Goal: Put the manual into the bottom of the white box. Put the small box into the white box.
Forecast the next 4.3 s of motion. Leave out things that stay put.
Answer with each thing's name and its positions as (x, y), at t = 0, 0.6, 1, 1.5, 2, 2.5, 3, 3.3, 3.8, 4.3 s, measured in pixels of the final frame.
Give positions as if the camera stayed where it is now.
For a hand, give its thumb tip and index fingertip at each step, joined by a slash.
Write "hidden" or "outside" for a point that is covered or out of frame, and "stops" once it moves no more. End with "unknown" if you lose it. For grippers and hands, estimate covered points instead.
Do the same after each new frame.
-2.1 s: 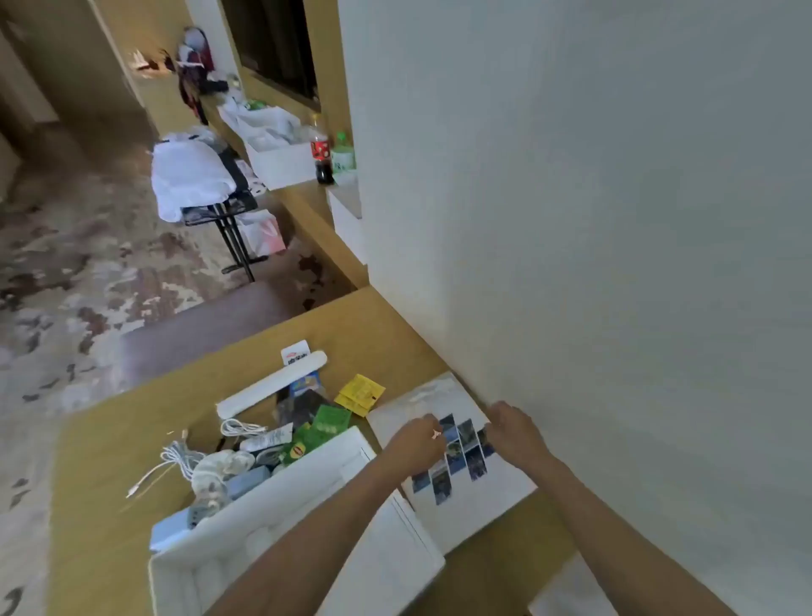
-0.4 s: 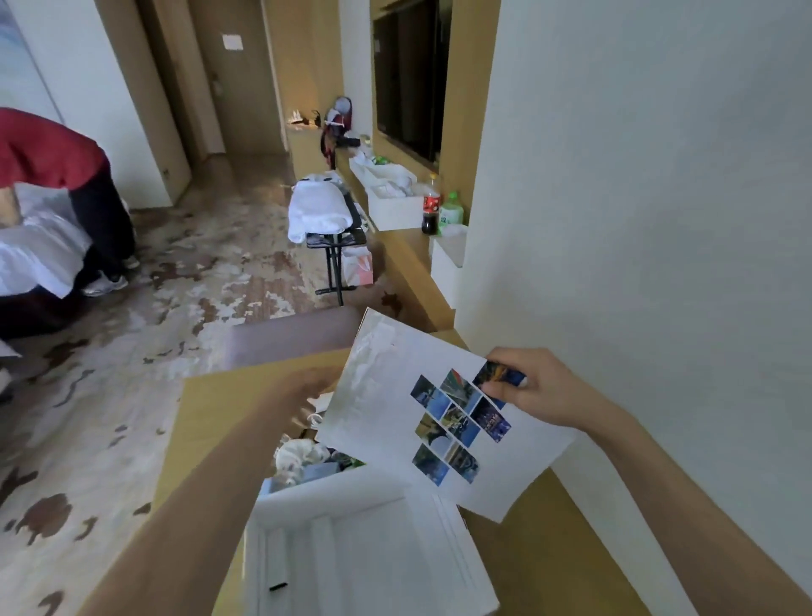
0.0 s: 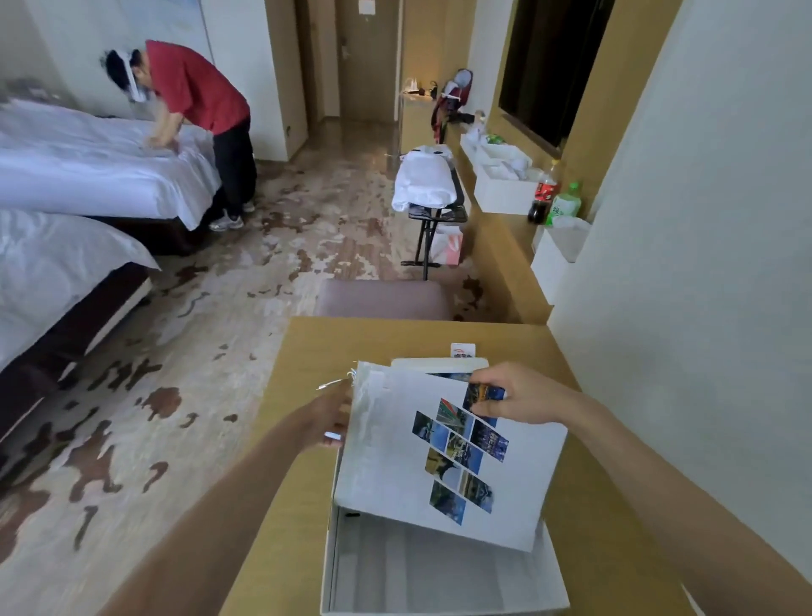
white manual with photo collage: (450, 453) (432, 449) (443, 509) (435, 538) stops
small light blue box: (346, 427) (346, 427) (346, 427) (346, 427) (346, 427) (346, 427) (346, 431) (341, 422) (366, 435) (380, 582)
small light blue box: (400, 427) (400, 427) (400, 427) (400, 427) (400, 427) (400, 427) (397, 428) (400, 415) (429, 433) (434, 555)
left hand: (357, 376)/(367, 411) (376, 412)/(381, 397) (396, 450)/(393, 429) (368, 475)/(381, 449) (380, 504)/(393, 475) (374, 443)/(380, 445) (335, 443)/(343, 418) (344, 432)/(338, 416) (377, 450)/(364, 431) (374, 579)/(374, 552)
right hand: (472, 407)/(458, 398) (458, 409)/(462, 406) (451, 448)/(421, 418) (451, 491)/(440, 451) (454, 479)/(443, 463) (421, 408)/(413, 401) (400, 429)/(409, 425) (398, 417)/(402, 408) (427, 429)/(423, 415) (433, 574)/(423, 539)

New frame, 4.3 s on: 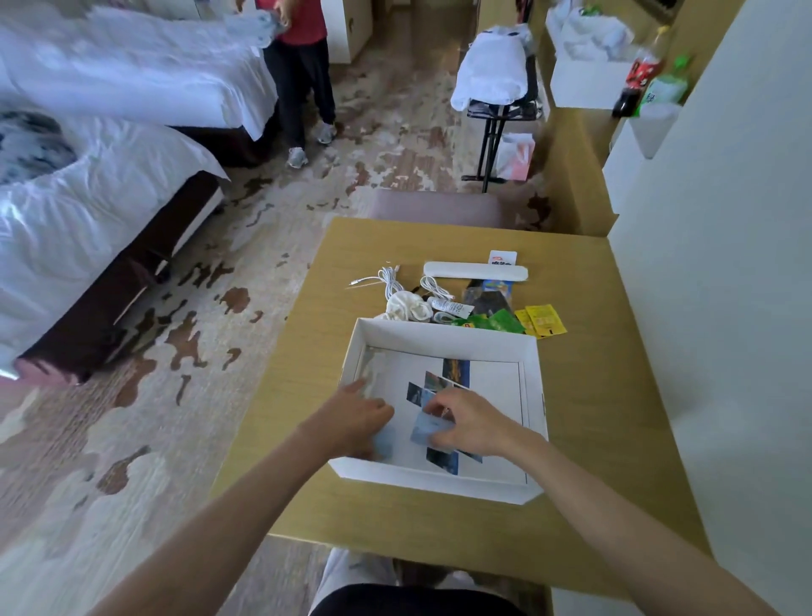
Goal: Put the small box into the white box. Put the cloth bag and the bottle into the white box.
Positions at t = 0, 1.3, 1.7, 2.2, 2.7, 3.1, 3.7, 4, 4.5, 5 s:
small light blue box: (379, 441) (363, 452) stops
small light blue box: (431, 428) (405, 459) stops
larger cream cloth bag: (409, 305) (409, 305) (409, 305) (405, 306) (392, 280) (432, 307) (463, 297) (454, 297) (447, 313) (427, 351)
small cream cloth bag with bear print: (387, 316) (387, 316) (387, 316) (387, 316) (395, 317) (401, 318) (409, 319) (407, 293) (389, 320) (402, 330)
white tube bottle with black cap: (450, 307) (450, 307) (450, 307) (439, 308) (458, 263) (474, 296) (505, 296) (497, 292) (492, 306) (464, 329)
left hand: (374, 438)/(377, 417) (342, 326)/(361, 319) (382, 307)/(386, 300) (385, 322)/(386, 315) (378, 265)/(381, 257) (417, 266)/(428, 285) (407, 318)/(412, 290) (407, 289)/(399, 280) (401, 323)/(397, 318) (416, 329)/(411, 319)
right hand: (426, 441)/(424, 414) (418, 369)/(407, 363) (448, 293)/(444, 293) (439, 303)/(443, 301) (438, 268)/(443, 265) (446, 303)/(453, 305) (478, 295)/(478, 293) (470, 293)/(474, 294) (460, 316)/(470, 322) (436, 344)/(442, 346)

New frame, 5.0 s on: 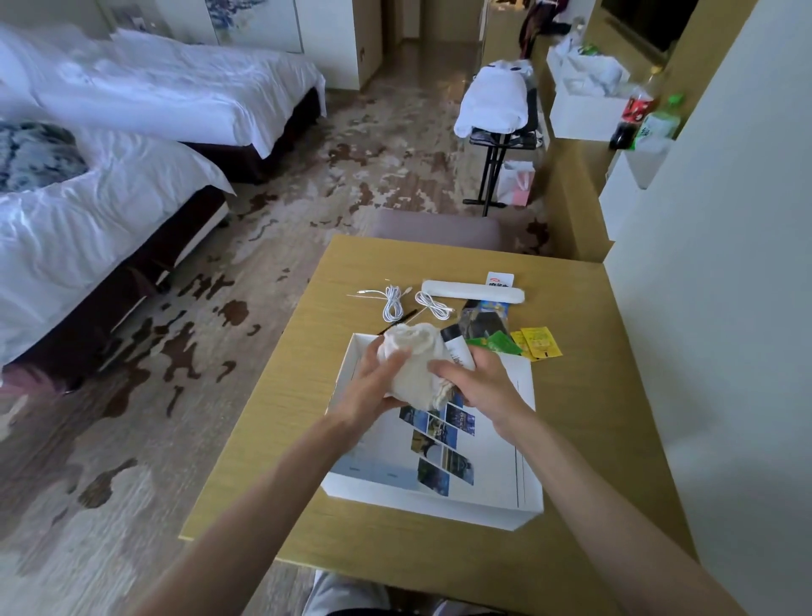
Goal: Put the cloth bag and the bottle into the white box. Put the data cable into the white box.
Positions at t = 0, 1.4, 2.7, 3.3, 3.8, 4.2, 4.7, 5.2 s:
larger cream cloth bag: (420, 368) (377, 403) (396, 390) (386, 396) stops
small cream cloth bag with bear print: (396, 347) (369, 376) hidden (372, 374) stops
white tube bottle with black cap: (458, 348) (395, 399) (428, 430) (436, 435) stops
coiled white data cable: (392, 302) (392, 302) (392, 302) (392, 302) (404, 301) (393, 286) (394, 309) (385, 352)
coiled white data cable: (434, 305) (434, 305) (434, 305) (434, 305) (424, 300) (448, 267) (450, 350) (423, 380)
left hand: (409, 346)/(406, 336) (345, 376)/(350, 362) (383, 378)/(390, 376) (413, 294)/(415, 296) (401, 298)/(389, 295) (390, 281)/(386, 279) (390, 316)/(393, 316) (371, 361)/(370, 356)
right hand: (429, 362)/(435, 364) (404, 401)/(386, 384) (431, 431)/(420, 408) (482, 315)/(472, 314) (431, 307)/(431, 297) (450, 273)/(445, 269) (446, 356)/(457, 376) (427, 383)/(432, 377)

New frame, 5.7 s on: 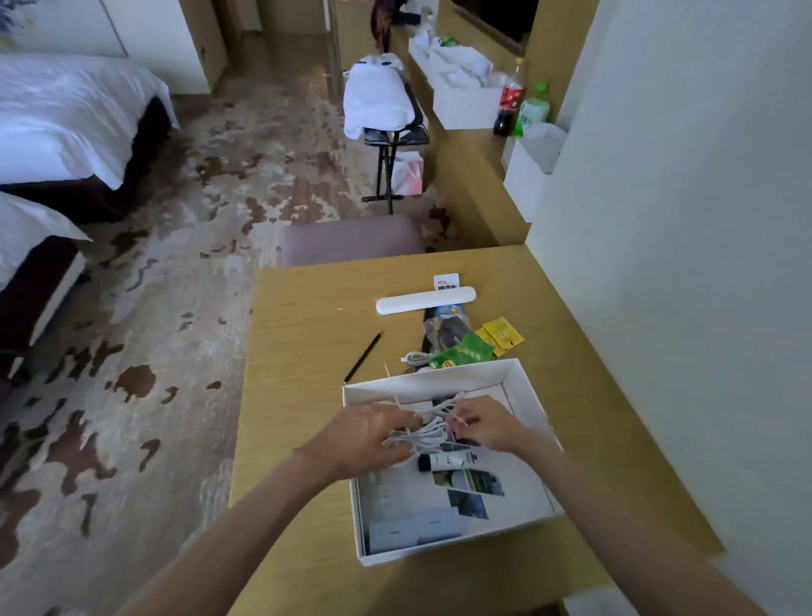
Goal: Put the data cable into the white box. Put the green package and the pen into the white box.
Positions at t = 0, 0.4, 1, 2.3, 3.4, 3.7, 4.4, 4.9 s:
coiled white data cable: (425, 436) (449, 424) (450, 429) (445, 418) (436, 417) stops
short coiled white data cable: (417, 359) (417, 359) (417, 359) (417, 359) (417, 359) (431, 355) (380, 344) (412, 330)
green tea packet: (449, 359) (449, 359) (449, 359) (449, 359) (449, 359) (453, 367) (462, 323) (498, 398)
dark charger in clear plastic bag: (447, 331) (447, 331) (447, 331) (447, 331) (447, 331) (447, 331) (416, 340) (410, 345)
left hand: (410, 439)/(418, 423) (437, 419)/(440, 411) (430, 427)/(439, 419) (421, 421)/(422, 404) (411, 343)/(413, 339) (432, 356)/(425, 354) (363, 341)/(361, 340) (408, 337)/(410, 342)
right hand: (455, 429)/(452, 427) (464, 400)/(457, 391) (475, 414)/(464, 413) (478, 415)/(461, 398) (463, 341)/(461, 338) (451, 367)/(463, 350) (472, 324)/(473, 321) (504, 394)/(495, 379)

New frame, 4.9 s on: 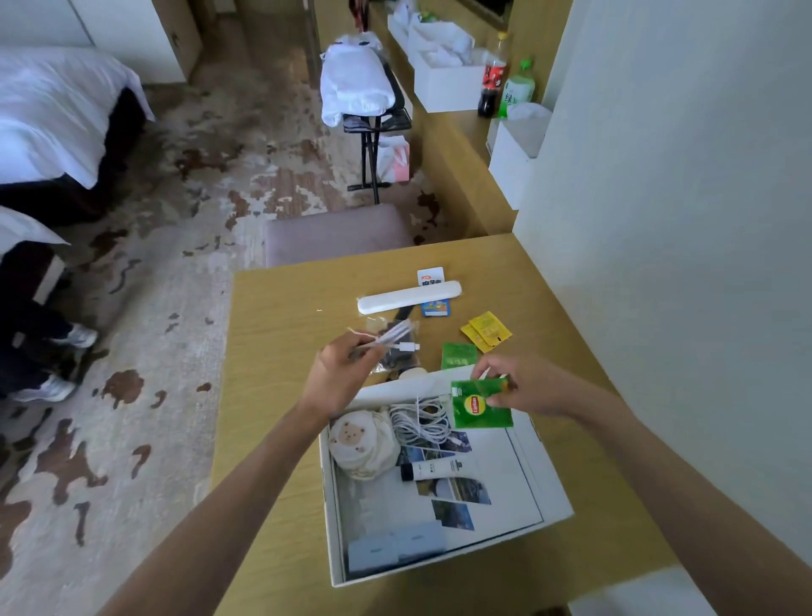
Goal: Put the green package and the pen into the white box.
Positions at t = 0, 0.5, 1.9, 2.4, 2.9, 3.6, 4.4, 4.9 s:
short coiled white data cable: (387, 338) (439, 419) (437, 447) stops
green tea packet: (481, 404) (502, 504) (502, 504) (502, 504) (502, 504) (502, 504) (502, 504) hidden
green tea packet: (459, 356) (459, 356) (459, 356) (456, 354) (453, 345) (498, 497) (482, 499) (501, 504)
black pen: (349, 356) (349, 356) (349, 356) (353, 349) (351, 325) (430, 414) (437, 479) (422, 502)
left hand: (382, 346)/(385, 351) (435, 426)/(436, 422) (349, 354)/(355, 352) (353, 357)/(336, 350) (339, 332)/(332, 333) (415, 429)/(423, 427) (423, 481)/(418, 475) (401, 498)/(397, 482)
right hand: (487, 402)/(476, 385) (491, 445)/(490, 426) (453, 345)/(450, 338) (455, 363)/(456, 343) (453, 341)/(453, 339) (494, 476)/(474, 450) (460, 479)/(452, 472) (502, 513)/(488, 471)

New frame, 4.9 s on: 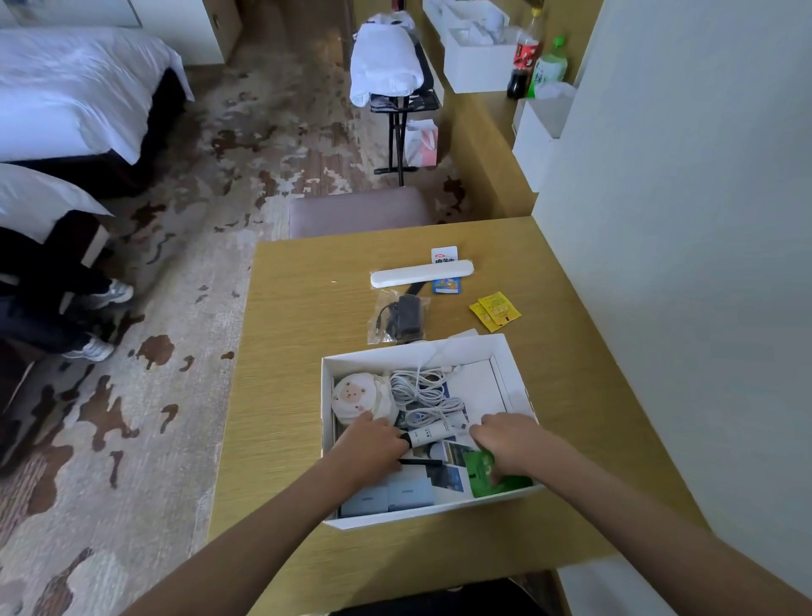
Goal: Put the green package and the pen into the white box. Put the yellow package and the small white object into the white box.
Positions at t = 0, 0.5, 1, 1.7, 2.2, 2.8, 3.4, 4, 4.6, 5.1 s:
yellow tea packet: (500, 309) (500, 309) (497, 309) (545, 301) (568, 307) (492, 380) (483, 466) (470, 463) stops
yellow tea packet: (483, 316) (483, 316) (483, 316) (491, 316) (524, 302) (478, 386) (502, 472) stops
small flat white box: (463, 335) (463, 335) (463, 335) (463, 335) (463, 335) (463, 335) (463, 335) (463, 335) (461, 340) (496, 289)
left hand: (396, 456)/(393, 442) (416, 344)/(411, 350) (458, 310)/(456, 317) (496, 316)/(477, 299) (514, 297)/(513, 309) (473, 369)/(469, 380) (423, 402)/(430, 401) (444, 334)/(448, 341) (437, 329)/(435, 330) (429, 346)/(422, 343)
right hand: (492, 479)/(482, 440) (513, 325)/(505, 332) (505, 303)/(513, 307) (548, 289)/(546, 292) (570, 290)/(569, 286) (489, 378)/(491, 345) (482, 454)/(483, 442) (500, 323)/(492, 321) (460, 353)/(451, 342) (490, 287)/(488, 285)

